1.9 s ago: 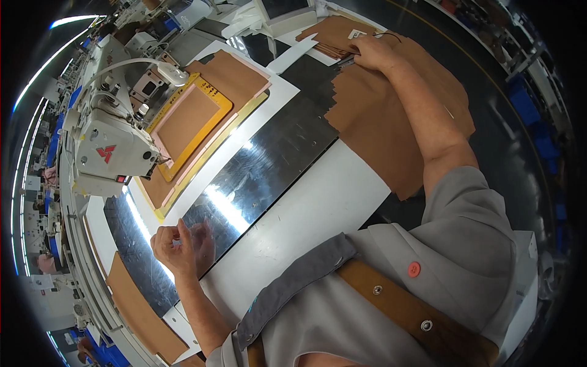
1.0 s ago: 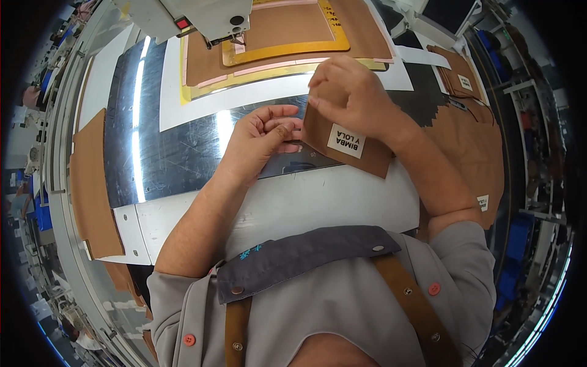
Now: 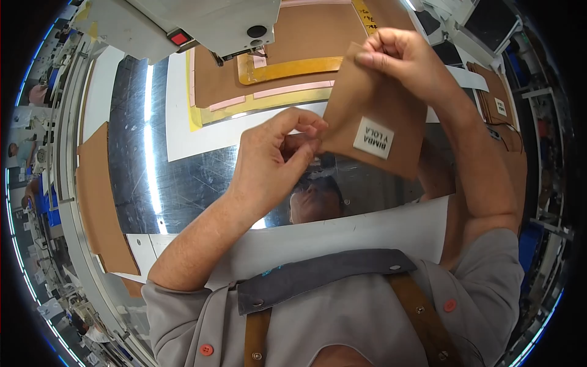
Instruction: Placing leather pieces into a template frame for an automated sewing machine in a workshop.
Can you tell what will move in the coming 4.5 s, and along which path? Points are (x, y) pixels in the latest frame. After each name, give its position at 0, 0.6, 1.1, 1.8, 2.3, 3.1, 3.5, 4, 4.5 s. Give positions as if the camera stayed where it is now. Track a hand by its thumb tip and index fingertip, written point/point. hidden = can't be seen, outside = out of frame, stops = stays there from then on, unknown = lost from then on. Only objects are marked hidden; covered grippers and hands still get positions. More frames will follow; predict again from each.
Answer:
brown pocket piece with white label: (376, 115) (317, 36) (315, 36) (306, 39) (295, 41) (294, 41) (293, 41) (292, 46) (293, 46)
left hand: (314, 143)/(316, 126) (290, 98)/(287, 84) (293, 104)/(270, 71) (283, 99)/(263, 71) (278, 96)/(258, 69) (274, 89)/(259, 65) (274, 88)/(262, 65) (275, 91)/(258, 69) (273, 91)/(258, 71)
right hand: (357, 62)/(360, 60) (266, 7)/(273, 0) (266, 9)/(272, 4) (262, 12)/(272, 5) (259, 9)/(265, 7) (268, 6)/(267, 5) (271, 1)/outside (270, 15)/(269, 13) (271, 26)/(274, 18)

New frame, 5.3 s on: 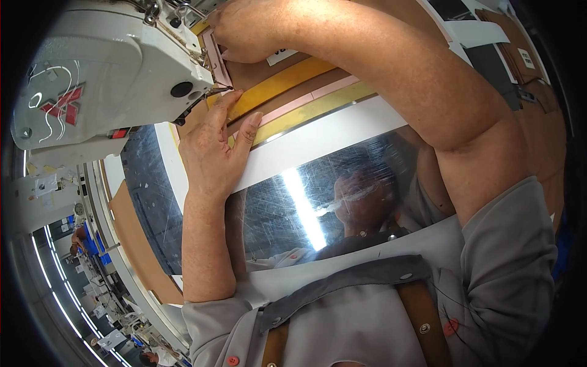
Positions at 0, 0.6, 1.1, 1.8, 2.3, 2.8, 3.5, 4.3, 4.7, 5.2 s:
brown pocket piece with white label: (268, 61) (277, 40) (280, 38) (279, 37) (283, 36) (286, 36) (282, 35) (279, 35) (282, 38) (286, 54)
left hand: (260, 115)/(236, 97) (274, 115)/(245, 91) (285, 120)/(252, 90) (309, 120)/(251, 89) (325, 143)/(289, 104) (308, 125)/(261, 88) (308, 123)/(253, 89) (317, 121)/(273, 78) (340, 123)/(266, 83) (341, 152)/(275, 103)
right hand: (229, 54)/(230, 41) (237, 69)/(224, 32) (245, 74)/(227, 32) (255, 78)/(233, 33) unknown

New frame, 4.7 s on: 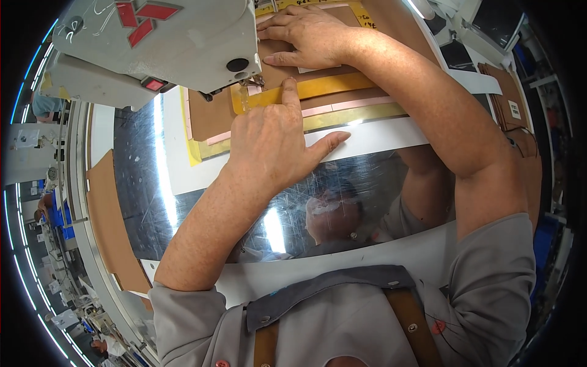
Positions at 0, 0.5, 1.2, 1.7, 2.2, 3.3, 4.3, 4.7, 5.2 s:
brown pocket piece with white label: (305, 50) (310, 66) (313, 84) (323, 101) (324, 112) (326, 127) (331, 118) stops
left hand: (344, 136)/(284, 87) (340, 162)/(288, 107) (332, 197)/(300, 122) (333, 215)/(306, 141) (318, 203)/(306, 149) (284, 138)/(274, 91) (299, 139)/(289, 90) (360, 121)/(358, 83) (358, 124)/(365, 75)
right hand: (267, 61)/(257, 32) (272, 67)/(265, 41) (282, 88)/(271, 60) (293, 108)/(279, 72) (295, 125)/(284, 90) (299, 129)/(287, 90) (367, 102)/(369, 74) (368, 61)/(377, 61) (372, 61)/(388, 65)

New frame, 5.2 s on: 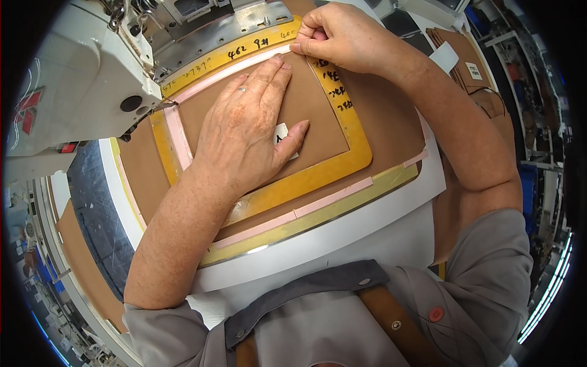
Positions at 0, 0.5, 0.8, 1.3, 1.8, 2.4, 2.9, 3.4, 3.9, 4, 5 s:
brown pocket piece with white label: (264, 124) (265, 124) (266, 122) (262, 128) (255, 128) (250, 131) (234, 137) (215, 147) (208, 151) (203, 152) (198, 156)
left hand: (294, 122)/(291, 67) (296, 124)/(293, 67) (299, 123)/(291, 67) (292, 136)/(277, 75) (251, 157)/(223, 103) (251, 160)/(220, 107) (227, 167)/(200, 116) (213, 174)/(186, 115) (217, 174)/(188, 109) (213, 176)/(184, 111) (226, 153)/(209, 108)
right hand: (299, 49)/(319, 49) (307, 65)/(315, 57) (316, 78)/(313, 71) (295, 103)/(292, 74) (273, 122)/(269, 75) (267, 120)/(265, 73) (251, 126)/(253, 82) (240, 130)/(242, 89) (246, 131)/(242, 88) (246, 133)/(240, 88) (243, 143)/(246, 103)

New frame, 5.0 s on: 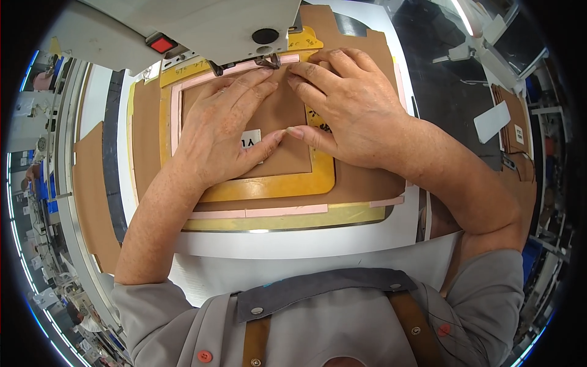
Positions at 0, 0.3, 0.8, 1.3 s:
brown pocket piece with white label: (244, 124) (235, 126) (229, 127) (217, 133)
left hand: (271, 130)/(271, 82) (274, 131)/(270, 83) (278, 136)/(277, 80) (269, 152)/(267, 78)
right hand: (292, 126)/(307, 90) (285, 130)/(296, 86) (302, 149)/(300, 111) (300, 180)/(294, 154)

